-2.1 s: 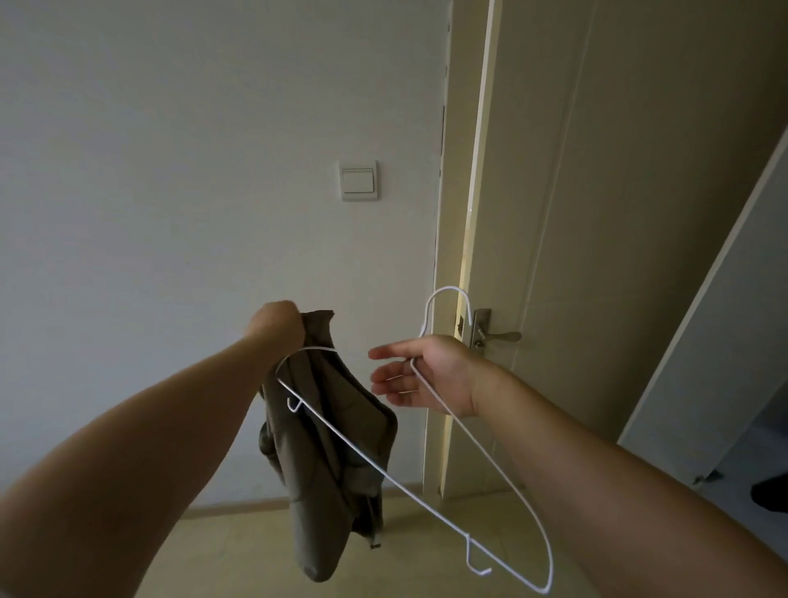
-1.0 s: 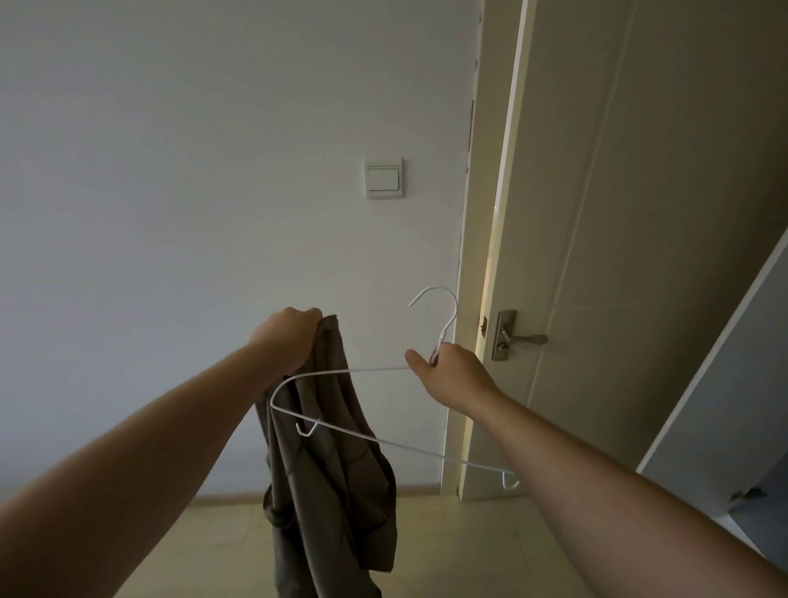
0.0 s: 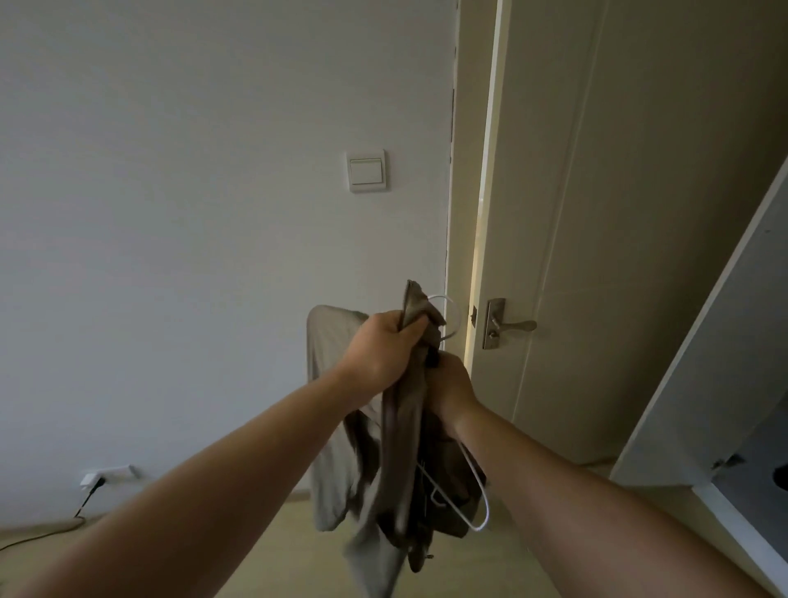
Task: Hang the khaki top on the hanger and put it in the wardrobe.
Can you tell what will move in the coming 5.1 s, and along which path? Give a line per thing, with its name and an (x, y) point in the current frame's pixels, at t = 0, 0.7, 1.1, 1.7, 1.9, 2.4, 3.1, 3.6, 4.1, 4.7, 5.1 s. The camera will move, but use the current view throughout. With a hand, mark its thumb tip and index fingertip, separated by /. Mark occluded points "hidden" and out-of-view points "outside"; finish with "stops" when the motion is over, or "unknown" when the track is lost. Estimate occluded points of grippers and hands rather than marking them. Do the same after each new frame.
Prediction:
khaki hooded zip jacket: (388, 438) (432, 455) (434, 443) (460, 451) (476, 453) (452, 431) (472, 447) (554, 482) (671, 491) outside outside
white wire hanger: (437, 432) (458, 385) (464, 356) (457, 380) (457, 369) (478, 362) (454, 350) (532, 360) (672, 352) outside outside
left hand: (421, 316)/(429, 345) (466, 348)/(443, 350) (457, 313)/(462, 319) (487, 363)/(481, 343) (477, 334)/(466, 338) (491, 322)/(485, 330) (469, 314)/(446, 327) (548, 330)/(516, 328) (698, 347)/(675, 358) outside outside
right hand: (413, 367)/(407, 377) (465, 358)/(451, 366) (449, 455)/(454, 442) (454, 309)/(463, 296) (491, 321)/(515, 309) (480, 429)/(485, 438) (574, 312)/(580, 328) (616, 296)/(627, 299) outside outside outside

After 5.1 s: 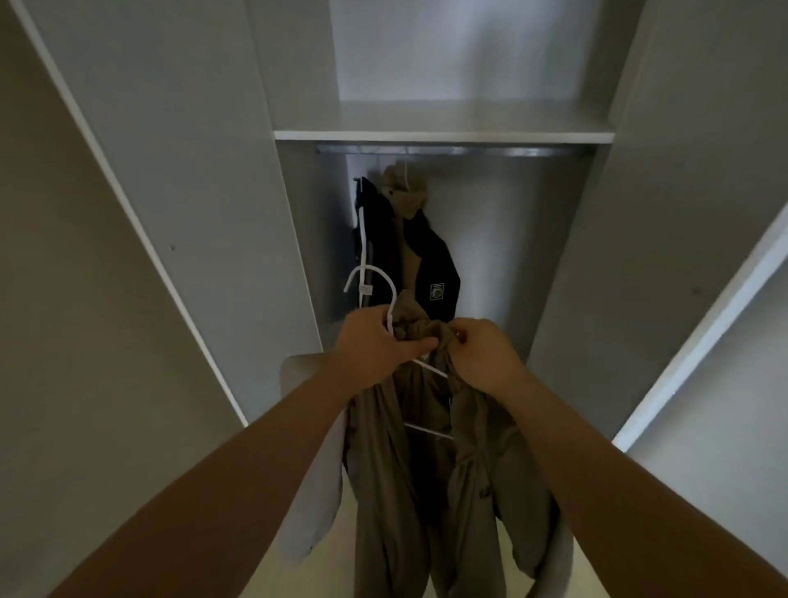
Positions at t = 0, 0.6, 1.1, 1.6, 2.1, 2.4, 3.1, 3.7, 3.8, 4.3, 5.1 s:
khaki hooded zip jacket: (425, 462) (473, 351) (507, 299) (497, 273) (503, 259) (506, 270) (502, 271) (496, 267) (495, 271) (490, 268) (505, 268)
white wire hanger: (400, 345) (486, 267) (526, 234) (529, 203) (526, 195) (525, 204) (516, 188) (506, 189) (506, 190) (506, 190) hidden
left hand: (431, 342)/(416, 334) (515, 266)/(503, 275) (526, 236)/(510, 252) (507, 244)/(506, 237) (518, 221)/(518, 226) (522, 217)/(523, 216) (513, 205)/(515, 195) (503, 217)/(496, 195) (502, 222)/(494, 199) (490, 251)/(482, 236) (463, 326)/(463, 327)
right hand: (446, 332)/(443, 349) (511, 291)/(513, 284) (542, 262)/(544, 260) (542, 231)/(539, 230) (536, 218)/(536, 223) (537, 221)/(539, 226) (531, 201)/(535, 197) (521, 195)/(528, 195) (519, 197)/(530, 195) (496, 256)/(502, 252) (469, 337)/(468, 341)

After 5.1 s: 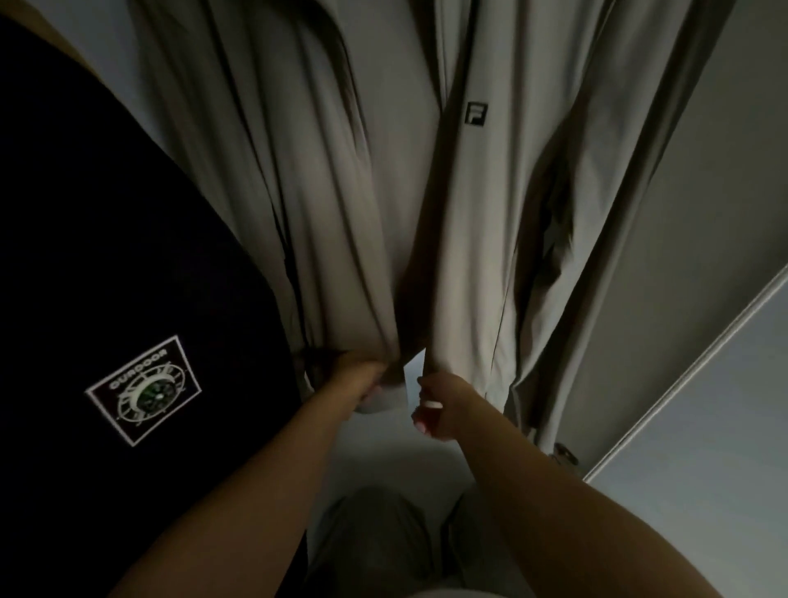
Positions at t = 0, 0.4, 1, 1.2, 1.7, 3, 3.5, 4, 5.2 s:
khaki hooded zip jacket: (412, 185) (415, 226) (427, 254) (423, 253) (421, 261) (431, 272) (429, 264) (428, 260) (427, 270)
left hand: (381, 364)/(381, 367) (399, 402)/(397, 401) (390, 414)/(403, 421) (405, 443)/(405, 443) (422, 433)/(430, 438) (484, 433)/(467, 429) (475, 430)/(463, 439) (431, 422)/(445, 417) (452, 421)/(451, 426)
right hand: (416, 388)/(416, 396) (436, 399)/(451, 405) (463, 433)/(462, 413) (453, 448)/(450, 427) (480, 452)/(473, 442) (492, 432)/(480, 451) (483, 452)/(478, 466) (480, 449)/(477, 452) (468, 445)/(463, 445)

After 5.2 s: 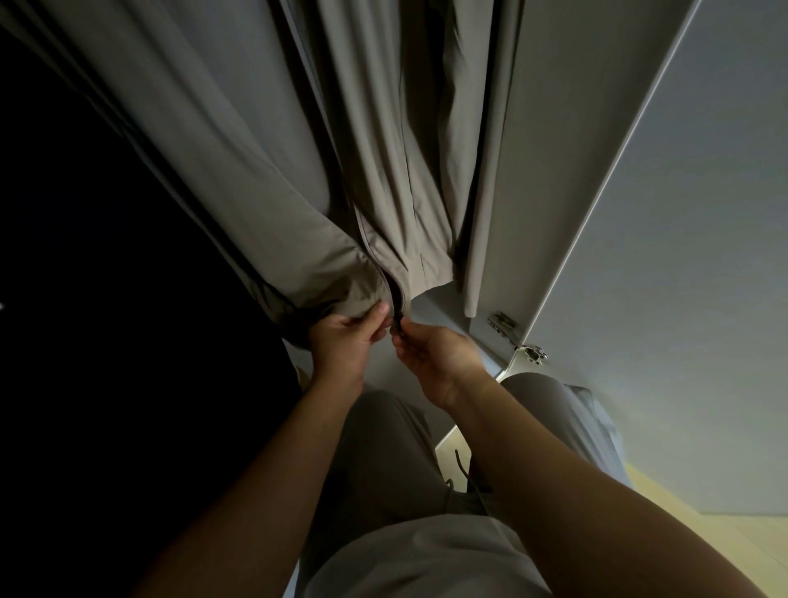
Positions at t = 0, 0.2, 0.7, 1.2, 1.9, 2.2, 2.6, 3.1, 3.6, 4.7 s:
khaki hooded zip jacket: (314, 142) (314, 141) (315, 143) (316, 141) (315, 145) (332, 150) (327, 141) (338, 131) (323, 79) outside
left hand: (382, 307)/(382, 312) (380, 303)/(380, 311) (379, 303)/(380, 308) (386, 310)/(382, 324) (382, 327)/(370, 348) (383, 332)/(363, 352) (355, 341)/(337, 364) (372, 300)/(361, 307) (342, 274)/(332, 288) (272, 104)/(257, 117)
right hand: (400, 325)/(397, 327) (397, 326)/(394, 328) (396, 325)/(395, 327) (395, 324)/(395, 327) (395, 328)/(396, 331) (395, 329)/(386, 346) (377, 271)/(379, 288) (368, 284)/(373, 295) (333, 197)/(334, 211) outside/(231, 18)

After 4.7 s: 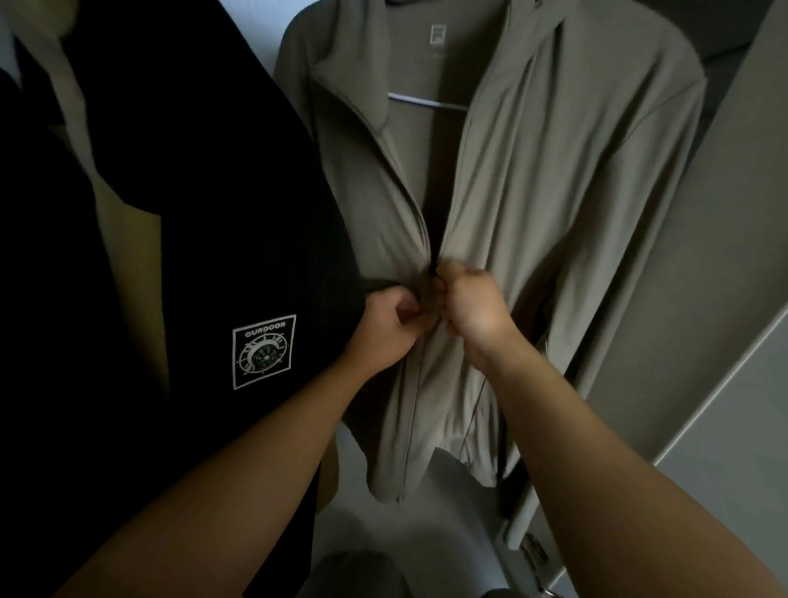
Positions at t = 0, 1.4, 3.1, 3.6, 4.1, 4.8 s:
khaki hooded zip jacket: (462, 234) (463, 265) (453, 218) (452, 216) (456, 214) (423, 230)
left hand: (425, 313)/(413, 315) (426, 212)/(409, 230) outside outside outside (273, 22)/(277, 57)
right hand: (439, 266)/(432, 280) (464, 100)/(455, 120) unknown

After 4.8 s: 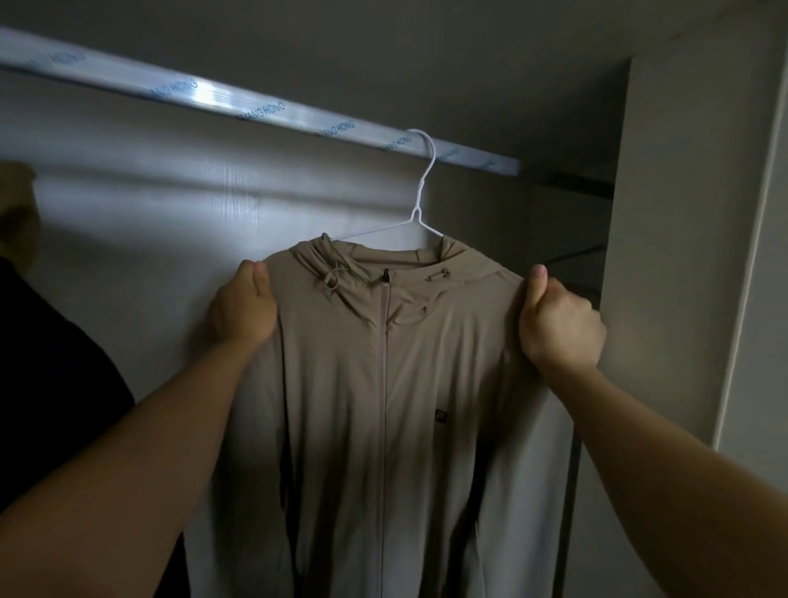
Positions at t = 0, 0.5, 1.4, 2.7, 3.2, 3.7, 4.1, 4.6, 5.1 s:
khaki hooded zip jacket: (394, 425) (379, 433) (391, 436) (386, 429) (395, 417) (405, 397) (404, 400) (405, 404) (404, 410)
left hand: (256, 264)/(256, 283) (246, 262)/(250, 285) (291, 264)/(293, 255) (252, 251)/(256, 282) (349, 241)/(346, 262) (330, 219)/(319, 228) (343, 219)/(344, 217) (328, 230)/(315, 229) (362, 214)/(360, 222)
right hand: (543, 268)/(536, 299) (543, 298)/(543, 327) (503, 278)/(498, 281) (524, 259)/(511, 292) (462, 242)/(463, 261) (487, 229)/(497, 225) (476, 228)/(479, 226) (478, 219)/(487, 219) (512, 242)/(506, 270)

